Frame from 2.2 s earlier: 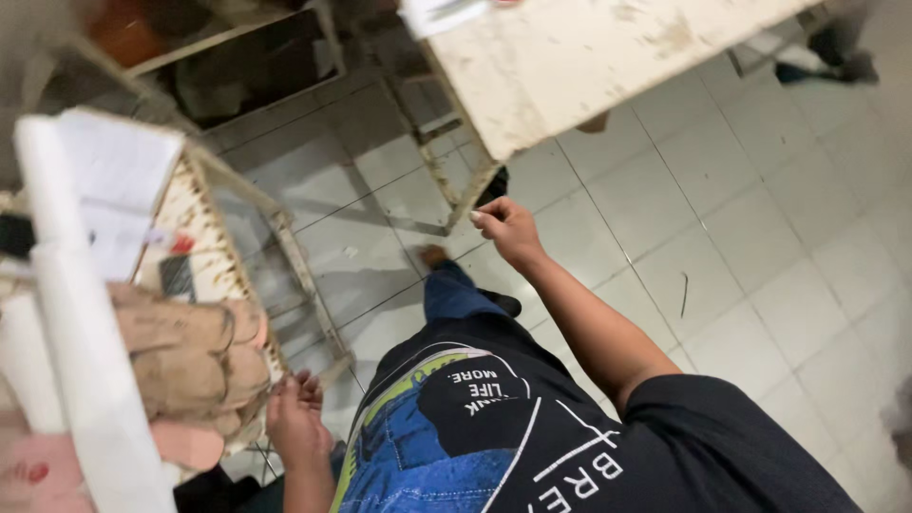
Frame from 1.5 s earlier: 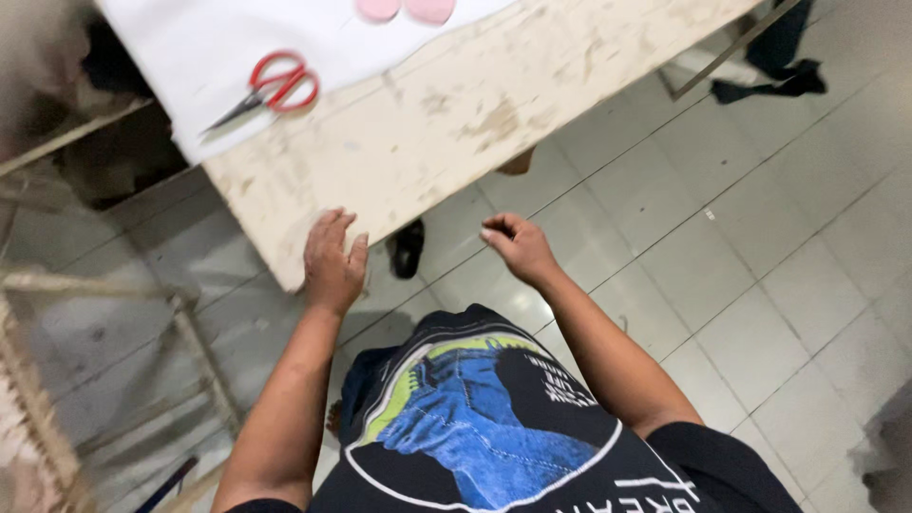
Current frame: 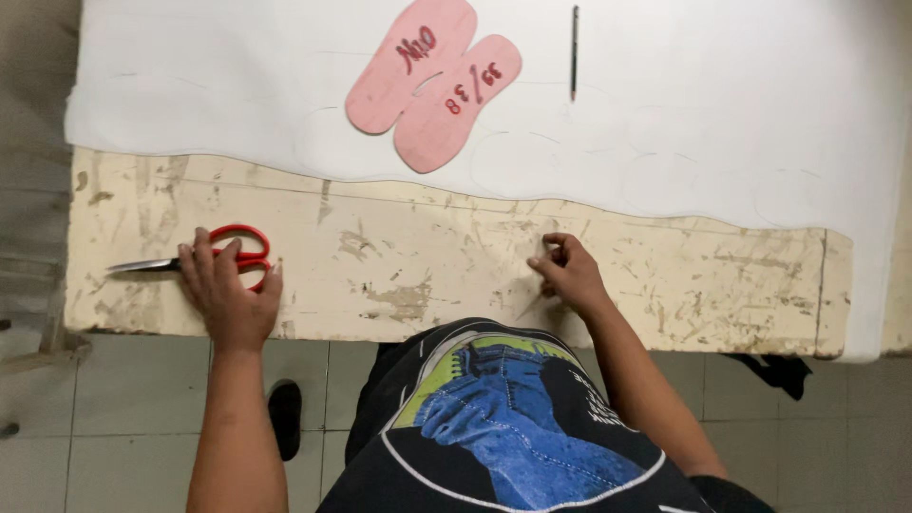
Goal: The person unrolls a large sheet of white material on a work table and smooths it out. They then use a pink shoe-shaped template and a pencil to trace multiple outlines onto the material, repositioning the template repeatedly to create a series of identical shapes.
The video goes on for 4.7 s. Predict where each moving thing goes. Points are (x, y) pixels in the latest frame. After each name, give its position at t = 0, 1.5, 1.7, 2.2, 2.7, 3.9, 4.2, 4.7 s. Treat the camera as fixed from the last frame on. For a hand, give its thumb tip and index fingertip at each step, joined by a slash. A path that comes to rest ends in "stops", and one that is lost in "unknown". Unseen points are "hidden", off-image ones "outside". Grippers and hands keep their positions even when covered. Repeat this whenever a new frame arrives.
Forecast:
large white sheet: (484, 93) (552, 83) (516, 99) (521, 149) (502, 122) (511, 204) (511, 220) (509, 191)
black pencil: (574, 53) (574, 53) (574, 53) (574, 53) (574, 53) (638, 223) (636, 246) (638, 273)
red-handled scissors: (200, 262) (189, 265) (189, 265) (189, 265) hidden (208, 284) (195, 308) (213, 327)
left hand: (275, 268)/(238, 240) (310, 141)/(303, 147) (307, 181)/(303, 185) (318, 271)/(298, 267) (277, 249)/(210, 245) (267, 255)/(251, 257) (262, 281)/(244, 273) (280, 292)/(231, 288)
right hand: (536, 259)/(549, 241) (751, 188)/(759, 195) (732, 222)/(742, 229) (729, 293)/(738, 301) (725, 258)/(751, 252) (629, 224)/(648, 207) (631, 253)/(651, 232) (639, 277)/(652, 255)

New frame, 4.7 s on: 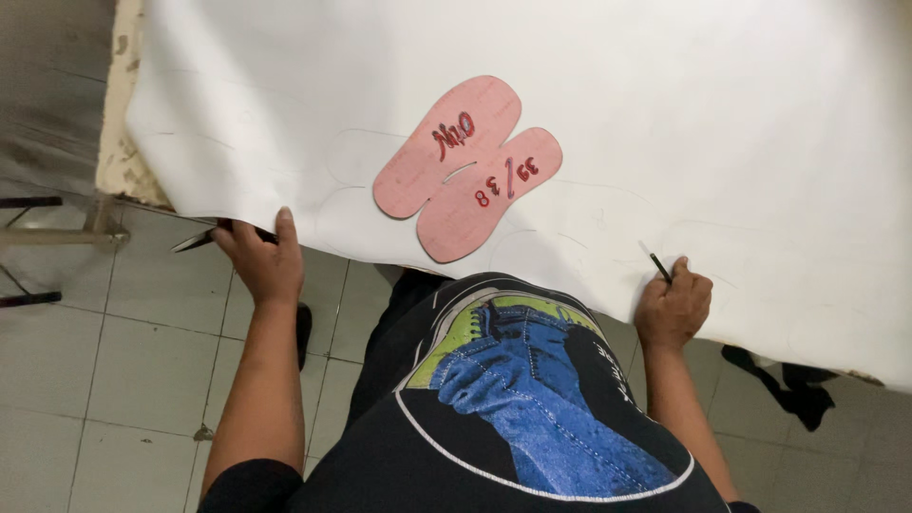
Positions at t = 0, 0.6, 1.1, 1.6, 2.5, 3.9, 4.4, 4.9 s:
large white sheet: (542, 157) (572, 109) (572, 109) (572, 109) (596, 199) outside outside outside
pink double-sole template: (466, 168) (466, 168) (466, 168) (466, 168) (466, 168) (472, 167) (327, 40) outside
black pencil: (663, 271) (675, 270) (673, 277) (714, 316) (797, 363) (565, 127) (460, 50) (368, 20)
red-handled scissors: (214, 235) (112, 143) outside outside stops
left hand: (286, 215)/(239, 202) (218, 146)/(181, 157) outside (358, 45)/(347, 1) (301, 198)/(311, 208) (120, 117)/(111, 101) (166, 93)/(152, 67) (179, 52)/(150, 2)
right hand: (663, 278)/(684, 257) (672, 277)/(695, 260) (655, 295)/(685, 278) (680, 308)/(714, 312) (750, 332)/(751, 334) (547, 165)/(599, 141) (474, 94)/(485, 107) (382, 64)/(399, 61)

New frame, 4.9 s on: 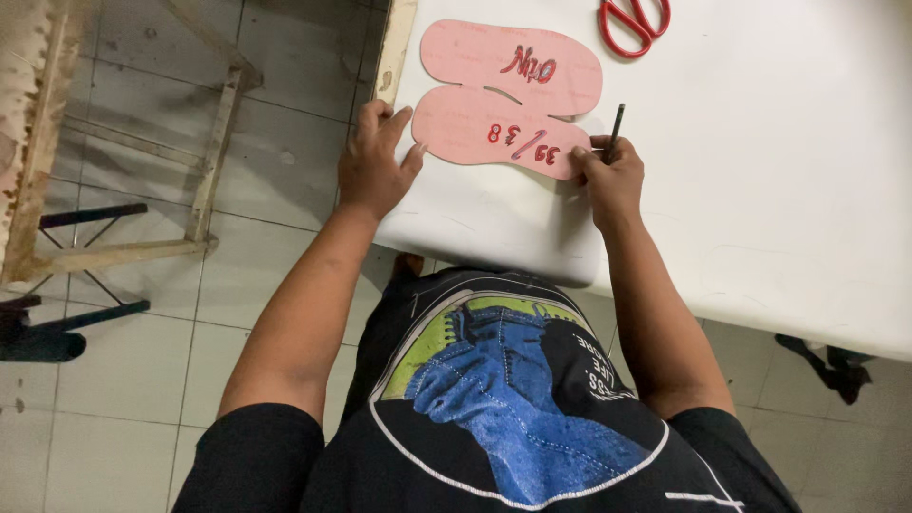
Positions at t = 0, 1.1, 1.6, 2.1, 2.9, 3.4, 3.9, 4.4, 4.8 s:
black pencil: (614, 134) (583, 159) (585, 157) (584, 159) (582, 159) (579, 158) (574, 153) (485, 123) (474, 132)
left hand: (422, 147)/(409, 109) (394, 134)/(406, 110) (398, 137)/(406, 115) (398, 139)/(404, 116) (397, 137)/(402, 117) (395, 135)/(400, 117) (497, 174)/(495, 138) (522, 209)/(513, 160) (523, 203)/(525, 165)
right hand: (578, 148)/(588, 143) (556, 189)/(576, 151) (559, 188)/(578, 150) (557, 191)/(576, 153) (555, 189)/(571, 153) (554, 188)/(570, 153) (557, 174)/(572, 152) (458, 134)/(465, 126) (454, 148)/(467, 149)

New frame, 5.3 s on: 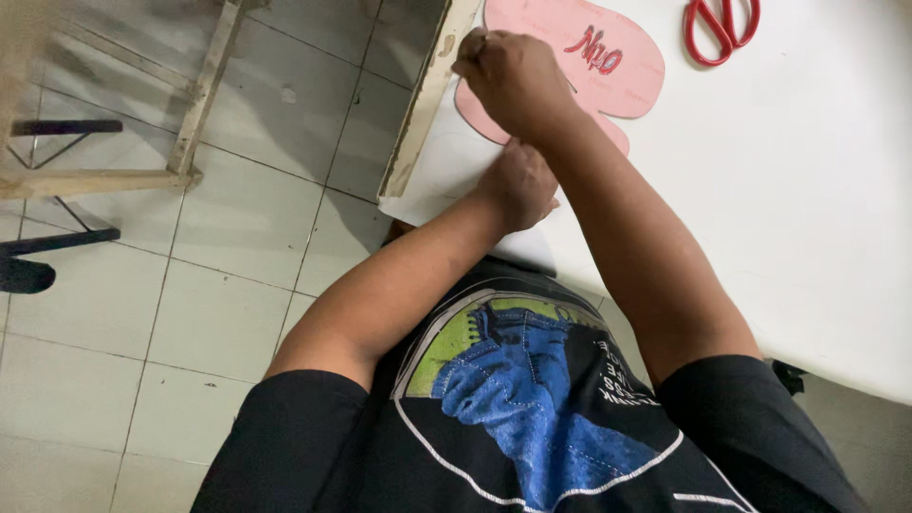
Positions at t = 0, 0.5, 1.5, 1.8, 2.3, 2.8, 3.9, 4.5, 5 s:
pink double-sole template: (560, 78) (560, 78) (560, 78) (560, 78) (560, 78) (560, 78) (558, 84) outside outside
black pencil: (476, 48) outside (648, 118) (645, 137) (604, 175) (578, 140) (708, 26) (794, 62) (722, 38)
red-handled scissors: (721, 20) (721, 20) (721, 20) (721, 20) (721, 20) (721, 20) outside (862, 48) (862, 48)
left hand: (555, 207)/(559, 159) (555, 205)/(560, 136) (542, 209)/(548, 135) (540, 205)/(547, 136) (559, 99)/(543, 118) (530, 118)/(538, 118) (521, 155)/(539, 131) (556, 64)/(564, 5) outside
right hand: (459, 65)/(470, 61) (503, 10)/(516, 11) (629, 114)/(633, 117) (625, 130)/(628, 131) (583, 171)/(592, 169) (556, 136)/(559, 134) (699, 47)/(699, 18) (770, 71)/(792, 67) (678, 63)/(734, 17)

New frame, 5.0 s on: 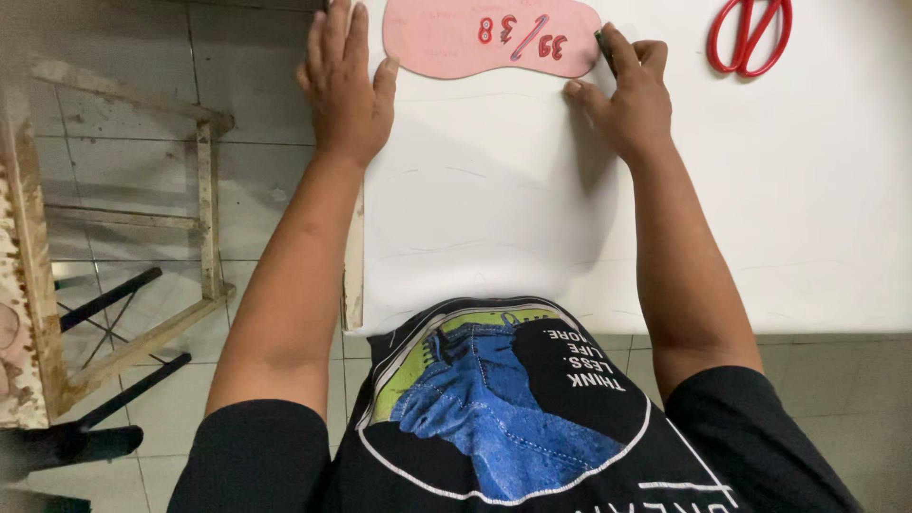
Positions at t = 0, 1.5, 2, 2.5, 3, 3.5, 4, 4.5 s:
black pencil: (607, 54) (610, 70) (611, 70) (604, 76) (451, 56) (376, 50) outside outside
left hand: (392, 63)/(359, 8) (390, 79)/(377, 39) (390, 78)/(378, 41) (453, 80)/(466, 76) (528, 145)/(505, 84) (516, 111)/(507, 72) (520, 142)/(487, 71) (521, 146)/(491, 68)
right hand: (573, 91)/(612, 29) (573, 104)/(596, 61) (574, 102)/(597, 56) (575, 106)/(601, 67) (436, 75)/(443, 75) (368, 76)/(381, 73) outside outside

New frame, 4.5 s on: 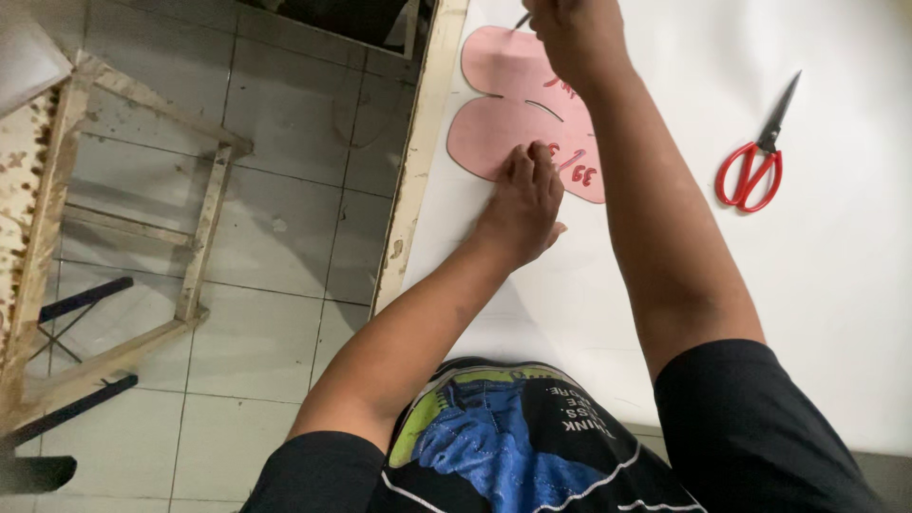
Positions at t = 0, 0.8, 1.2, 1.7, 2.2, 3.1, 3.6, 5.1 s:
pink double-sole template: (542, 113) (542, 113) (542, 113) (542, 113) (542, 113) (542, 113) (540, 114) (669, 248)
black pencil: (529, 16) (634, 125) (650, 197) (524, 184) (587, 107) (611, 116) (649, 157) (726, 318)
left hand: (559, 227)/(546, 161) (562, 228)/(552, 160) (558, 185)/(548, 177) (532, 110)/(539, 140) (542, 160)/(541, 153) (534, 160)/(535, 161) (532, 178)/(534, 164) (550, 185)/(537, 143)
right hand: outside/(543, 13) (619, 125)/(617, 124) (633, 193)/(634, 193) (502, 187)/(500, 179) (571, 99)/(567, 98) (594, 108)/(597, 115) (612, 164)/(626, 166) (702, 329)/(729, 322)

